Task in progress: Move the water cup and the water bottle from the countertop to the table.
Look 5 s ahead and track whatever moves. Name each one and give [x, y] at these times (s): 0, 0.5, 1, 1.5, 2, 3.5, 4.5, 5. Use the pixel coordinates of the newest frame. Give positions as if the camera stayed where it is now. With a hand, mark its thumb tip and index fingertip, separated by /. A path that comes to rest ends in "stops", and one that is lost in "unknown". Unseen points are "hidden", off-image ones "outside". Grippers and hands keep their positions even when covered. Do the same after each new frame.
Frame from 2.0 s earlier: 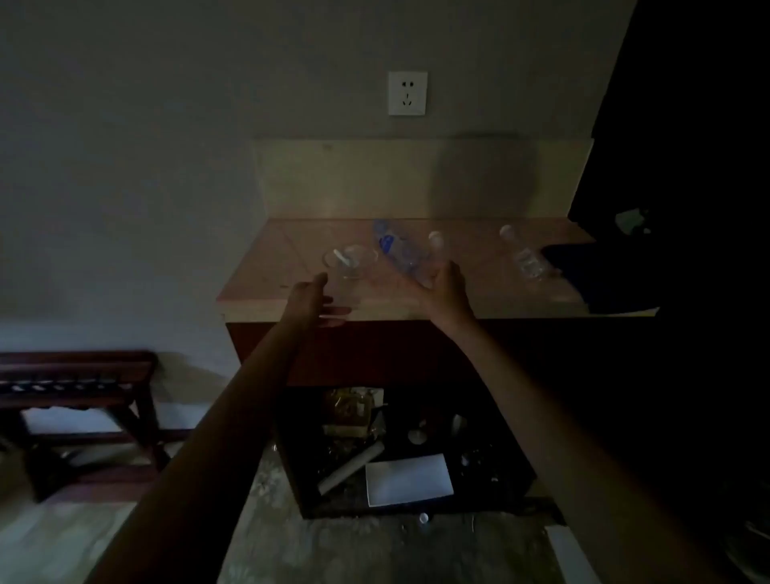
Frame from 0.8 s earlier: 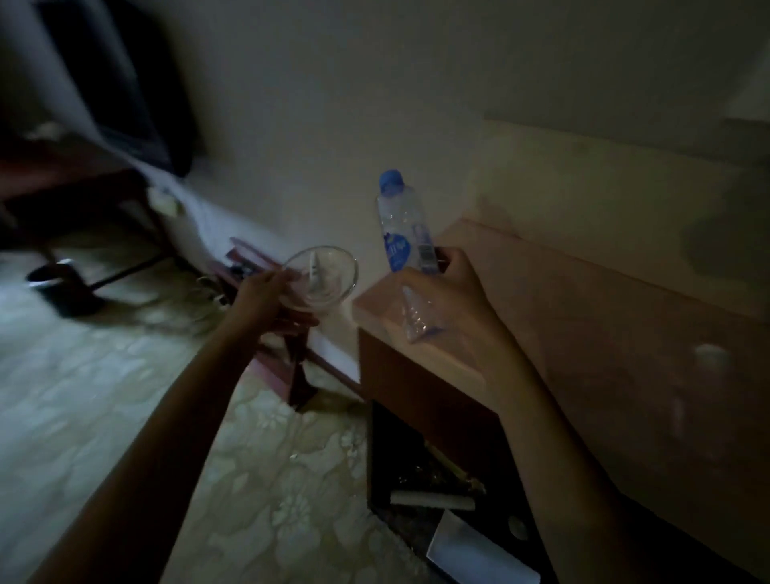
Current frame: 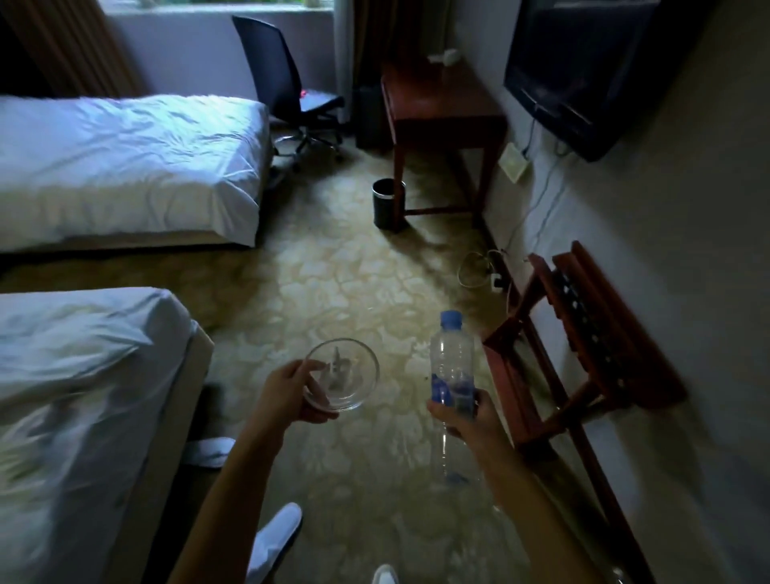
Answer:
shallow clear glass cup: [340, 374] [323, 231] [313, 155] [333, 91] [371, 73] [426, 95] hidden hidden
water bottle with blue cap and label: [452, 395] [387, 243] [360, 160] [371, 108] [399, 84] [434, 108] [434, 108] hidden
left hand: [314, 368]/[327, 370] [306, 234]/[316, 239] [299, 160]/[308, 163] [324, 96]/[330, 98] [365, 73]/[369, 78] [417, 93]/[415, 93] [372, 153]/[370, 157] [380, 187]/[377, 190]
right hand: [424, 408]/[445, 390] [371, 245]/[382, 243] [349, 154]/[358, 159] [362, 101]/[367, 108] [395, 76]/[397, 81] [418, 103]/[428, 107] [310, 165]/[308, 167] [308, 203]/[308, 206]

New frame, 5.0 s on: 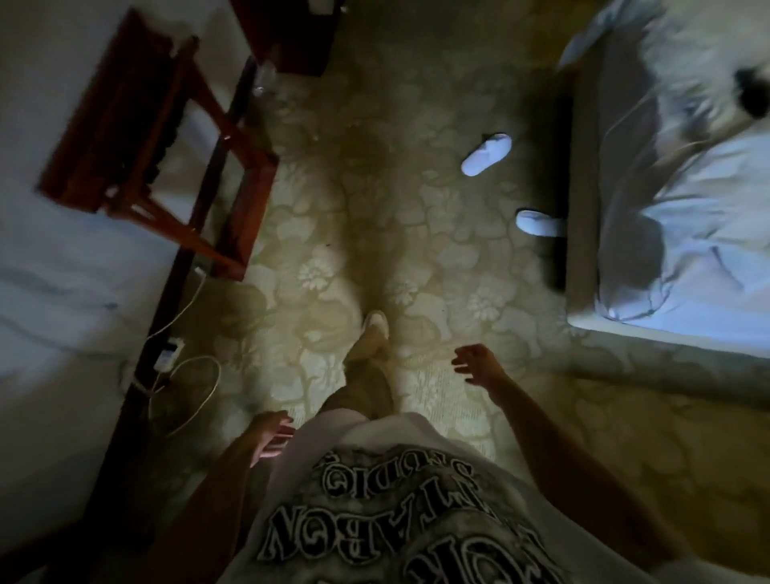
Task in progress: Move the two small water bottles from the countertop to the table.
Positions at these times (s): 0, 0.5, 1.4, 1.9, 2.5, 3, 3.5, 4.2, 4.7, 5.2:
left hand: [289, 415]/[297, 427] [391, 139]/[392, 154] outside outside outside outside outside outside outside outside
right hand: [457, 352]/[457, 354] [519, 261]/[520, 256] outside/[530, 3] unknown

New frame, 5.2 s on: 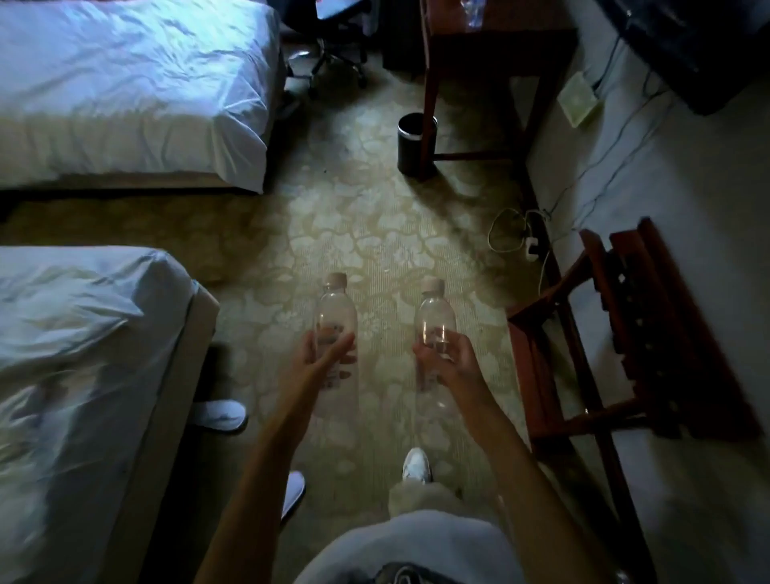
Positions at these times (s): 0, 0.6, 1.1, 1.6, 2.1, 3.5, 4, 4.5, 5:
small clear bottle with white cap: [336, 349] [341, 134] [359, 39] outside outside outside outside hidden hidden
small clear bottle with white cap: [436, 349] [407, 146] [406, 55] outside outside outside outside hidden hidden
left hand: [353, 339]/[344, 329] [353, 124]/[347, 140] [368, 33]/[363, 44] outside outside [410, 19]/[417, 16] [394, 67]/[393, 63] [387, 107]/[389, 111] [398, 190]/[400, 194]
right hand: [415, 347]/[425, 337] [396, 134]/[408, 141] [395, 42]/[407, 54] outside outside [419, 38]/[426, 42] [326, 88]/[326, 84] [312, 126]/[313, 125] [292, 175]/[293, 177]

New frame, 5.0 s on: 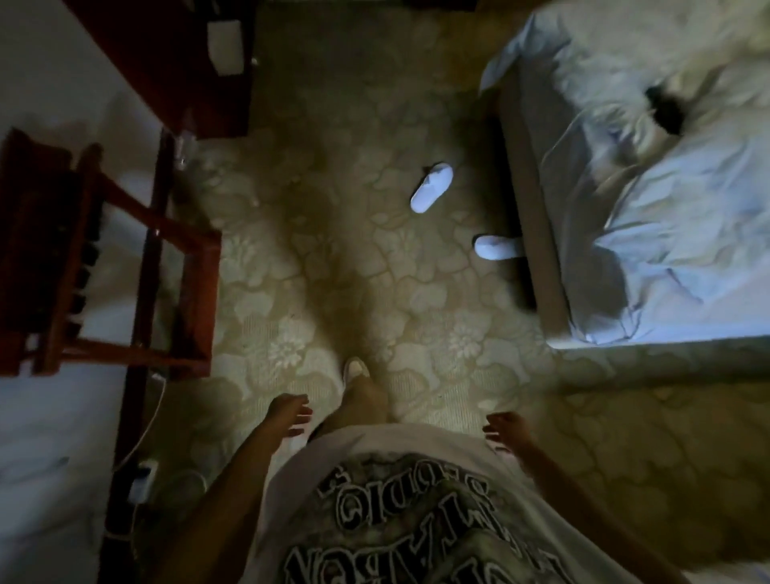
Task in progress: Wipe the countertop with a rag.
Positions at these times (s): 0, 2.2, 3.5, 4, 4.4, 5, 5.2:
left hand: [309, 399]/[309, 406] outside outside outside outside outside outside
right hand: [487, 420]/[487, 425] outside outside outside outside outside outside

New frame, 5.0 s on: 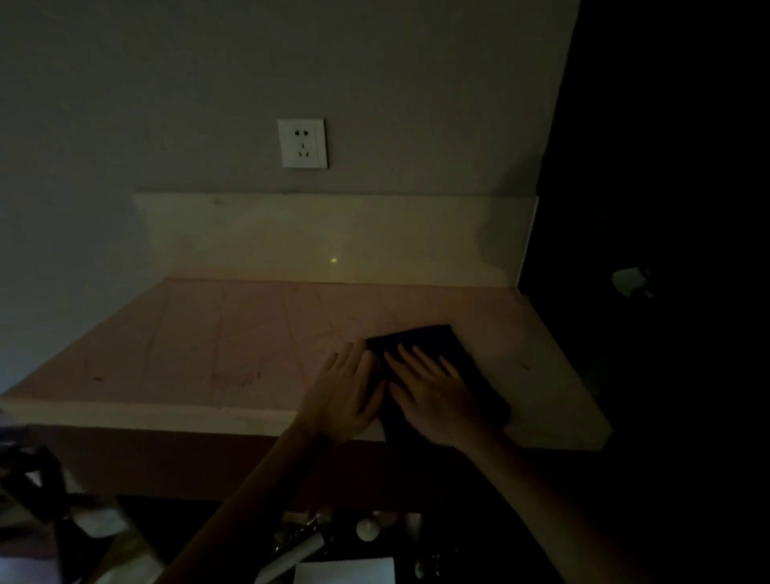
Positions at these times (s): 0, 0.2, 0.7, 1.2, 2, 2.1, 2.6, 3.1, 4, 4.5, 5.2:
dark blue rag: [433, 384] [417, 402] [382, 305] [359, 389] [333, 309] [321, 331] [289, 366] [281, 298] [221, 322] [185, 331] [161, 313]
left hand: [384, 380]/[374, 372] [349, 392]/[344, 377] [300, 377]/[296, 363] [294, 372]/[291, 360] [264, 384]/[260, 367] [263, 379]/[260, 364] [188, 372]/[185, 360] [184, 374]/[188, 364] [104, 364]/[111, 359] [97, 359]/[105, 354] [56, 354]/[71, 352]
right hand: [394, 380]/[388, 349] [382, 399]/[379, 362] [357, 299]/[361, 286] [328, 382]/[327, 352] [310, 304]/[314, 288] [296, 326]/[299, 308] [261, 355]/[263, 333] [257, 295]/[262, 282] [198, 314]/[213, 299] [163, 326]/[177, 307] [143, 305]/[161, 291]

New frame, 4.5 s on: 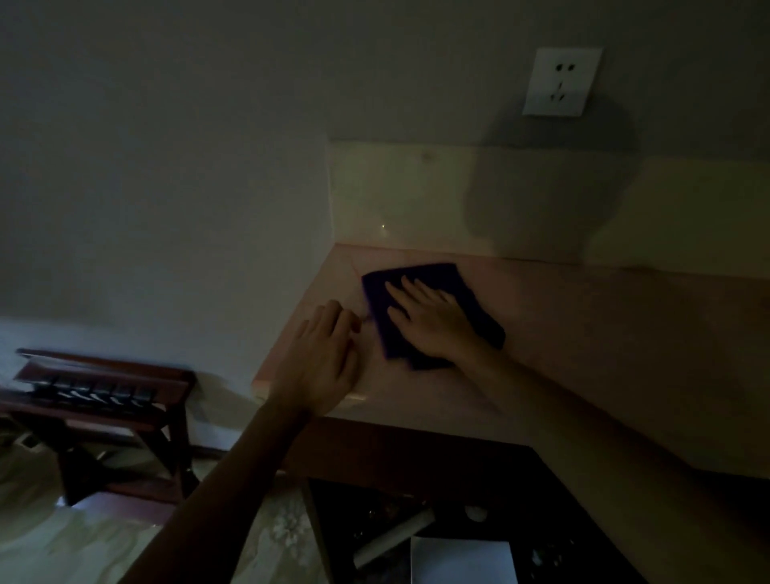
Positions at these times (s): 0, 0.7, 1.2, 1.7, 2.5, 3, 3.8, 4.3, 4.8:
dark blue rag: [428, 314] [382, 290] [347, 323] [352, 305] [473, 279] [719, 301] [713, 333] [457, 278] [350, 254]
left hand: [358, 344]/[355, 337] [304, 334]/[310, 330] [280, 323]/[281, 326] [316, 329]/[313, 325] [456, 367]/[449, 352] [542, 381]/[535, 365] [540, 392]/[529, 356] [504, 373]/[504, 347] [488, 367]/[494, 341]
right hand: [391, 305]/[390, 282] [347, 277]/[352, 261] [309, 316]/[307, 291] [318, 297]/[313, 277] [445, 275]/[440, 257] [684, 291]/[671, 272] [671, 322]/[658, 295] [430, 281]/[416, 261] [324, 265]/[311, 255]

